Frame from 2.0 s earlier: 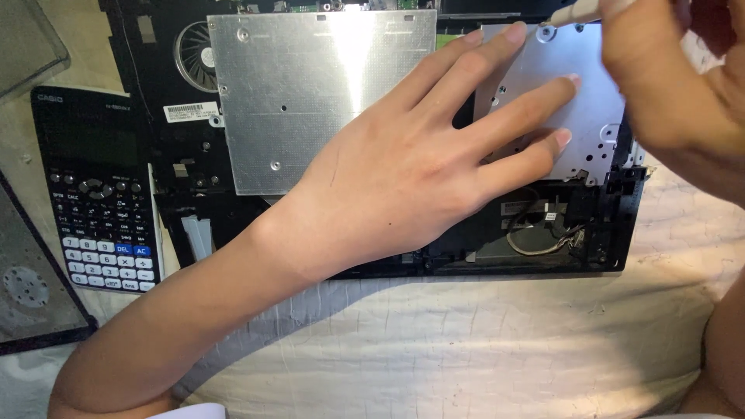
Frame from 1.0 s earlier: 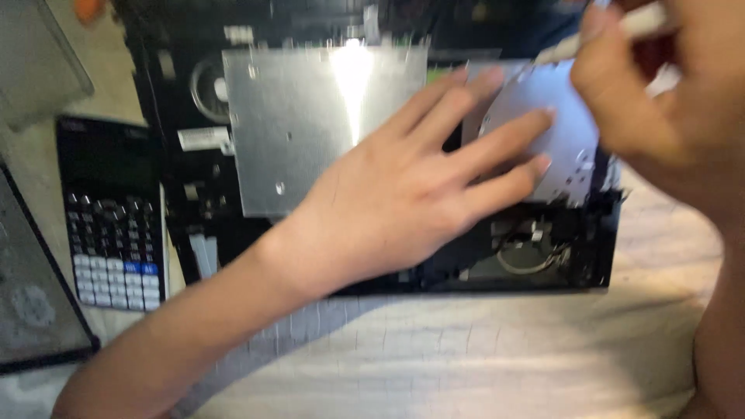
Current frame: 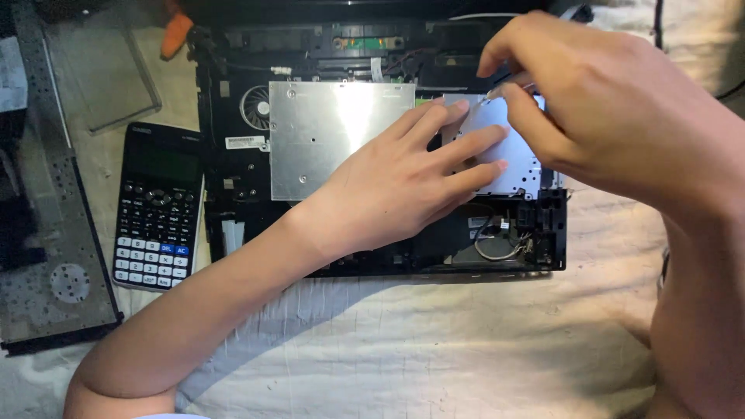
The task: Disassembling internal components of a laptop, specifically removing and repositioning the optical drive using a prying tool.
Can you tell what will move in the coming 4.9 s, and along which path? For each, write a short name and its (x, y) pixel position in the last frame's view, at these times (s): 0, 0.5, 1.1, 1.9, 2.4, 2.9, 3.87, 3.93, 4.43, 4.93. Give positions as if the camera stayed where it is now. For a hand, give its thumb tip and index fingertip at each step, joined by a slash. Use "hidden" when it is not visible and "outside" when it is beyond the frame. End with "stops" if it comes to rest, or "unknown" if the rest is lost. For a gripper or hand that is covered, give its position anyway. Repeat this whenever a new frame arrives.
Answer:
white precision screwdriver: (521, 80) (517, 79) (530, 65) (546, 66) (542, 63) (535, 68) (477, 179) (474, 179) (477, 170) (618, 27)
left hand: (478, 185)/(492, 166) (475, 181)/(491, 166) (473, 179)/(494, 162) (427, 153)/(490, 113) (452, 143)/(470, 100) (450, 142)/(471, 101) (449, 168)/(472, 92) (452, 171)/(473, 95) (447, 169)/(478, 117) (469, 193)/(480, 117)
right hand: (520, 85)/(501, 64) (539, 75)/(525, 68) (517, 66)/(513, 40) (503, 52)/(518, 62) (500, 57)/(514, 59) (509, 67)/(512, 65) (486, 176)/(477, 177) (483, 177)/(473, 176) (511, 177)/(483, 165) (616, 34)/(588, 38)

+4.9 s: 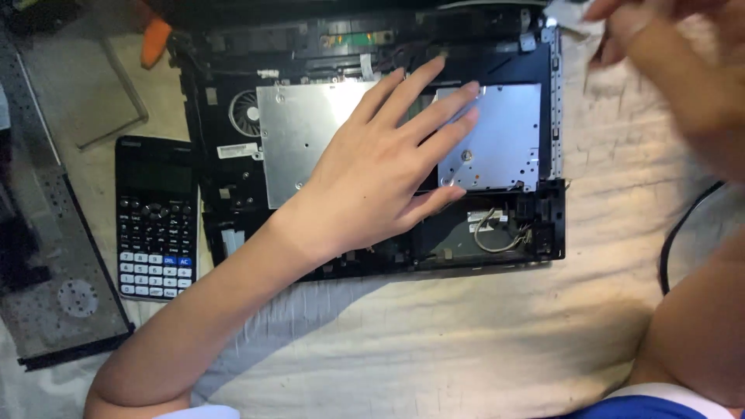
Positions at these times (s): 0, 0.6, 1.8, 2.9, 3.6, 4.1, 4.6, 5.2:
white precision screwdriver: (617, 14) (520, 79) (549, 52) (541, 48) (593, 101) (554, 99) (555, 72) (663, 17)
silver optical drive: (338, 126) (338, 126) (338, 126) (338, 126) (388, 149) (410, 147) (406, 131) (411, 93)
left hand: (467, 191)/(476, 115) (460, 211)/(475, 111) (455, 205)/(471, 112) (455, 204)/(469, 111) (372, 263)/(384, 78) (365, 227)/(400, 69) (364, 226)/(401, 51) (361, 224)/(358, 22)
right hand: (614, 22)/(585, 26) (505, 84)/(502, 80) (485, 87)/(501, 84) (507, 89)/(509, 87) (532, 134)/(588, 135) (493, 136)/(533, 133) (491, 86)/(514, 103) (542, 77)/(570, 104)

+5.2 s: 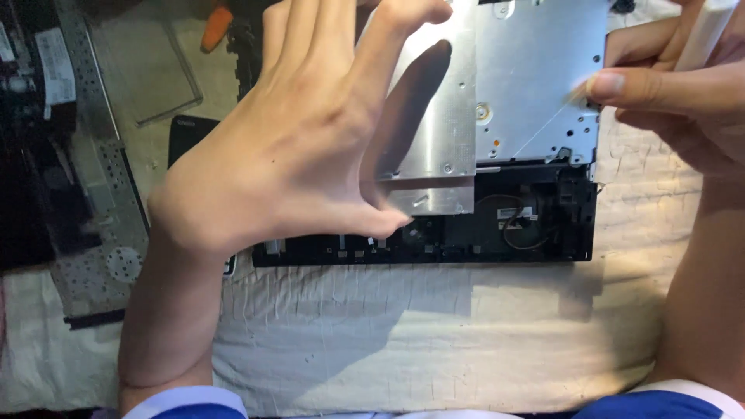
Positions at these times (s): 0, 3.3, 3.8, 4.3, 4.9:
white precision screwdriver: (704, 37) hidden (617, 106) (624, 34) hidden
silver optical drive: (460, 93) (492, 96) (439, 79) (458, 113) (451, 123)
left hand: (403, 211)/(432, 27) (362, 66)/(375, 31) (394, 32)/(414, 22) (429, 82)/(435, 53) (433, 119)/(398, 66)
right hand: (580, 86)/(605, 113) (624, 112)/(597, 74) (578, 86)/(553, 49) (562, 25)/(541, 38) (580, 16)/(612, 55)

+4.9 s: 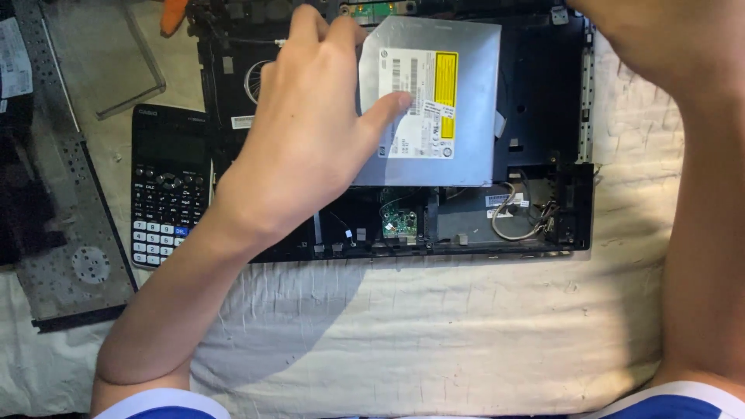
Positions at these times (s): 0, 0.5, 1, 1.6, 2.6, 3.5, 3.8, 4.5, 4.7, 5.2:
white precision screwdriver: hidden hidden (580, 16) (547, 33) (620, 50) (620, 36) (584, 75) (544, 162) (536, 160) (533, 158)
left hand: (408, 101)/(368, 44) (406, 74)/(364, 4) (445, 51)/(396, 21) (449, 78)/(451, 55) (405, 46)/(435, 35) (438, 91)/(408, 66) (297, 1)/(225, 69) (465, 173)/(511, 107) stops

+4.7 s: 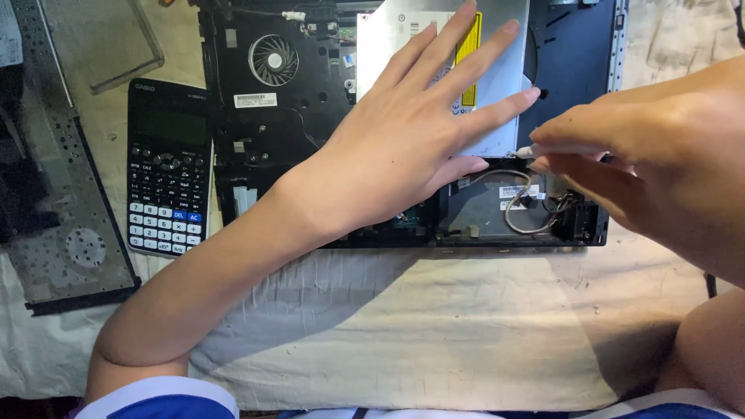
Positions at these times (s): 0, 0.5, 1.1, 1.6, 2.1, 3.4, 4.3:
white precision screwdriver: (559, 150) (556, 149) (524, 153) (522, 152) (523, 155) (544, 155) (562, 147)
left hand: (481, 165)/(534, 93) (478, 164)/(531, 96) (481, 162)/(530, 94) (479, 169)/(525, 98) (477, 169)/(523, 98) (474, 169)/(509, 113) (476, 166)/(533, 94)
right hand: (532, 147)/(545, 156) (527, 152)/(541, 163) (514, 140)/(554, 159) (526, 126)/(528, 103) (526, 139)/(525, 119) (522, 157)/(533, 125) (519, 132)/(541, 122)

